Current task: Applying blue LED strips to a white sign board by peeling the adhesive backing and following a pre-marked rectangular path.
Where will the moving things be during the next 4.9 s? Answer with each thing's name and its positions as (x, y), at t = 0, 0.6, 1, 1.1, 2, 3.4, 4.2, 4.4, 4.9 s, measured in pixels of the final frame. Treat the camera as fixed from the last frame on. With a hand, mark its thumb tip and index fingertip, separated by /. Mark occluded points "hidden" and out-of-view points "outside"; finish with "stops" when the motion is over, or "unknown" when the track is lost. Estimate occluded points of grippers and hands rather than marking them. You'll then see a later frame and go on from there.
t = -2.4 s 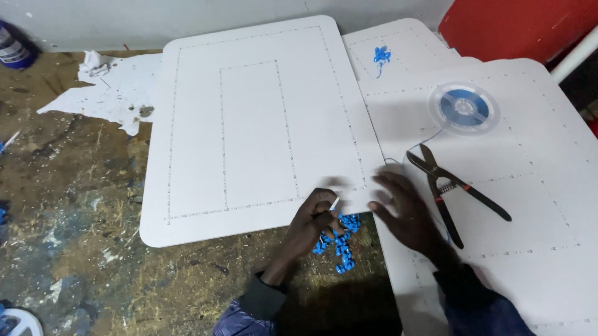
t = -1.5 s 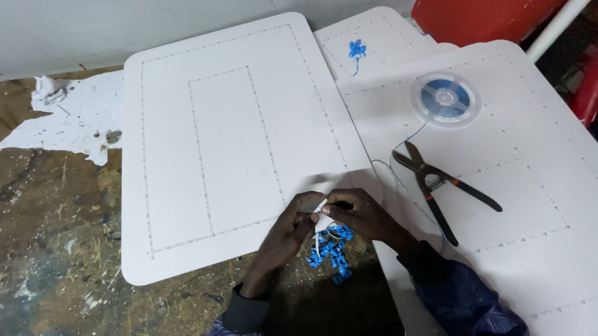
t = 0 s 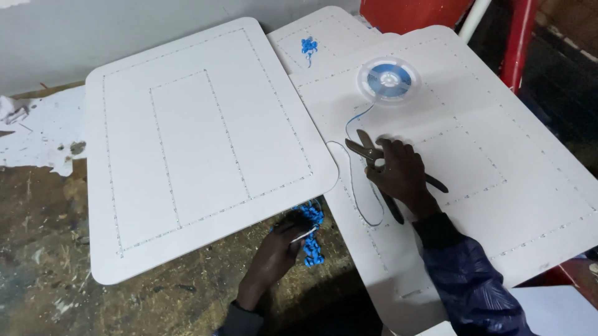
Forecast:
metal snips with black and red handles: (381, 166) (310, 209) (186, 270) (172, 303) (185, 279) stops
white LED strip with blue backing: (303, 235) (265, 238) (295, 272) (324, 235) (260, 234) (275, 210) (353, 180) (356, 184) (335, 217)
tangle of curled blue backing: (311, 238) (311, 238) (311, 238) (311, 238) (311, 238) (287, 241) (288, 262) stops
left hand: (303, 237)/(314, 227) (272, 240)/(276, 239) (250, 246)/(258, 247) (249, 242)/(255, 242) (268, 237)/(270, 232) (218, 213)/(227, 217) (333, 212)/(340, 180) (325, 210)/(329, 202) (319, 233)/(317, 205)
right hand: (371, 170)/(378, 142) (309, 227)/(305, 194) (194, 295)/(173, 269) (167, 333)/(157, 301) (311, 250)/(296, 232) (315, 199)/(317, 206) (357, 168)/(355, 172) (361, 178)/(353, 174) (344, 211)/(335, 208)

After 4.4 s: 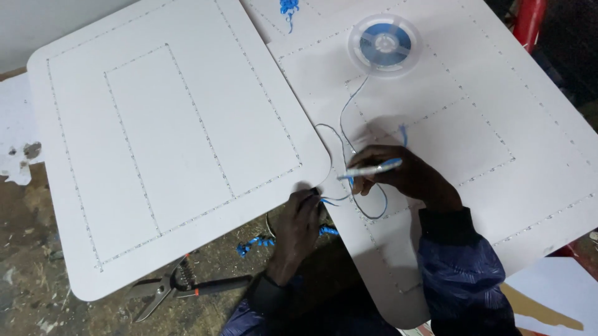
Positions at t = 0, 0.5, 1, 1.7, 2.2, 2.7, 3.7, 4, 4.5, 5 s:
white LED strip with blue backing: (350, 177) (328, 215) (299, 244) (275, 252) (295, 231) (315, 197) (281, 174) (277, 150) (270, 190) (302, 164)
tangle of curled blue backing: (260, 243) (260, 243) (260, 243) (260, 243) (260, 243) (260, 243) (263, 241) (261, 246) (254, 249) (277, 222)
long curly blue backing ribbon: hidden hidden hidden hidden hidden hidden hidden (242, 198) (249, 189) (118, 182)
left hand: (317, 206)/(321, 195) (312, 229)/(309, 199) (272, 252)/(280, 243) (256, 246)/(258, 243) (292, 238)/(290, 237) (297, 232)/(303, 224) (251, 197)/(261, 193) (237, 186)/(243, 181) (227, 179)/(235, 173) (75, 188)/(80, 184)
right hand: (356, 176)/(346, 168) (337, 215)/(328, 208) (301, 227)/(284, 214) (308, 231)/(286, 232) (302, 230)/(285, 219) (326, 170)/(318, 167) (312, 159)/(308, 162) (318, 148)/(307, 132) (276, 178)/(278, 189) (309, 144)/(303, 149)

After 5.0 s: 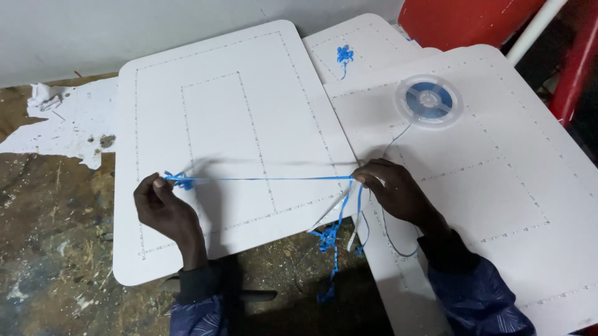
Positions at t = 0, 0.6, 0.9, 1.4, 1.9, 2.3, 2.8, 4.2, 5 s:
white LED strip with blue backing: (350, 191) (339, 193) (355, 188) (353, 187) (339, 190) (350, 197) (344, 187) (331, 180) (311, 171)
tangle of curled blue backing: (327, 238) (342, 231) stops
long curly blue backing ribbon: (187, 179) (271, 199) (252, 190) (222, 198) (247, 190) (233, 191) (240, 186) (233, 190) (213, 192)
left hand: (155, 178)/(157, 176) (322, 186)/(327, 183) (198, 169)/(199, 159) (292, 181)/(285, 148) (328, 177)/(335, 179) (267, 166)/(275, 161) (345, 208)/(337, 172) (300, 191)/(300, 200) (272, 181)/(279, 185)
right hand: (360, 175)/(352, 178) (347, 174)/(334, 171) (369, 167)/(359, 166) (354, 164)/(345, 164) (344, 172)/(330, 174) (342, 169)/(336, 173) (346, 189)/(333, 168) (343, 168)/(341, 170) (345, 181)/(339, 138)

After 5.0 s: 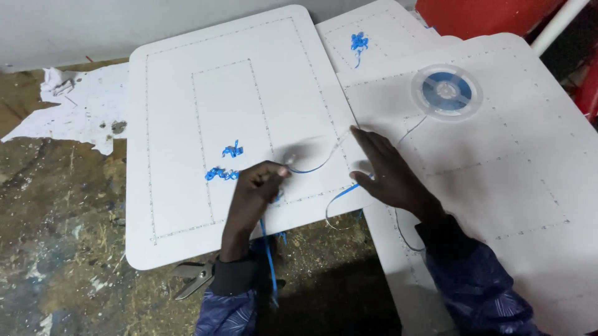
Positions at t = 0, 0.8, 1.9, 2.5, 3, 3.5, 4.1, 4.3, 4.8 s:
white LED strip with blue backing: (322, 163) (356, 127) (359, 153) (358, 159) (346, 165) (338, 169) (317, 189) (336, 186) (346, 196)
tangle of curled blue backing: (282, 237) (282, 237) (265, 255) (269, 252) (286, 261) outside hidden hidden hidden
long curly blue backing ribbon: (224, 174) (224, 174) (240, 262) (234, 276) (263, 291) hidden hidden hidden hidden
left hand: (283, 172)/(289, 176) (234, 167)/(238, 167) (283, 277)/(286, 249) (284, 281)/(278, 248) (178, 216)/(174, 201) (271, 232)/(265, 203) (332, 221)/(341, 193) (327, 205)/(331, 180) (358, 193)/(366, 164)
right hand: (356, 174)/(352, 130) (419, 112)/(417, 114) (363, 156)/(375, 168) (362, 162)/(373, 170) (347, 182)/(350, 180) (334, 190)/(340, 194) (352, 202)/(345, 206) (365, 185)/(358, 180) (387, 178)/(384, 153)

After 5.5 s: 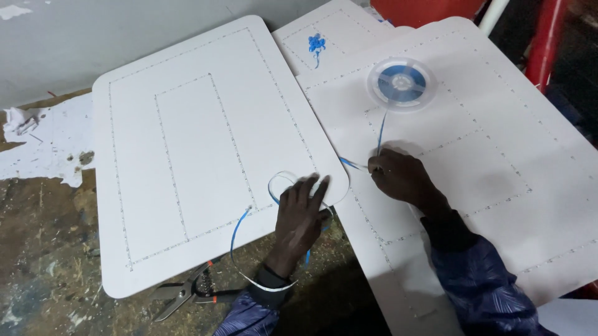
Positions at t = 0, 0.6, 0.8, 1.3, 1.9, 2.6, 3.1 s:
white LED strip with blue backing: (336, 173) (353, 190) (363, 195) (342, 217) (320, 227) (389, 157) (418, 150)
left hand: (326, 216)/(330, 179) (335, 214)/(330, 172) (359, 222)/(352, 188) (341, 193)/(342, 192) (343, 197)/(343, 187) (353, 196)/(369, 185) (369, 138)/(386, 114)
right hand: (377, 171)/(370, 165) (411, 178)/(399, 181) (413, 163)/(401, 160) (349, 239)/(338, 226) (328, 224)/(316, 215) (420, 144)/(415, 135) (438, 145)/(428, 126)

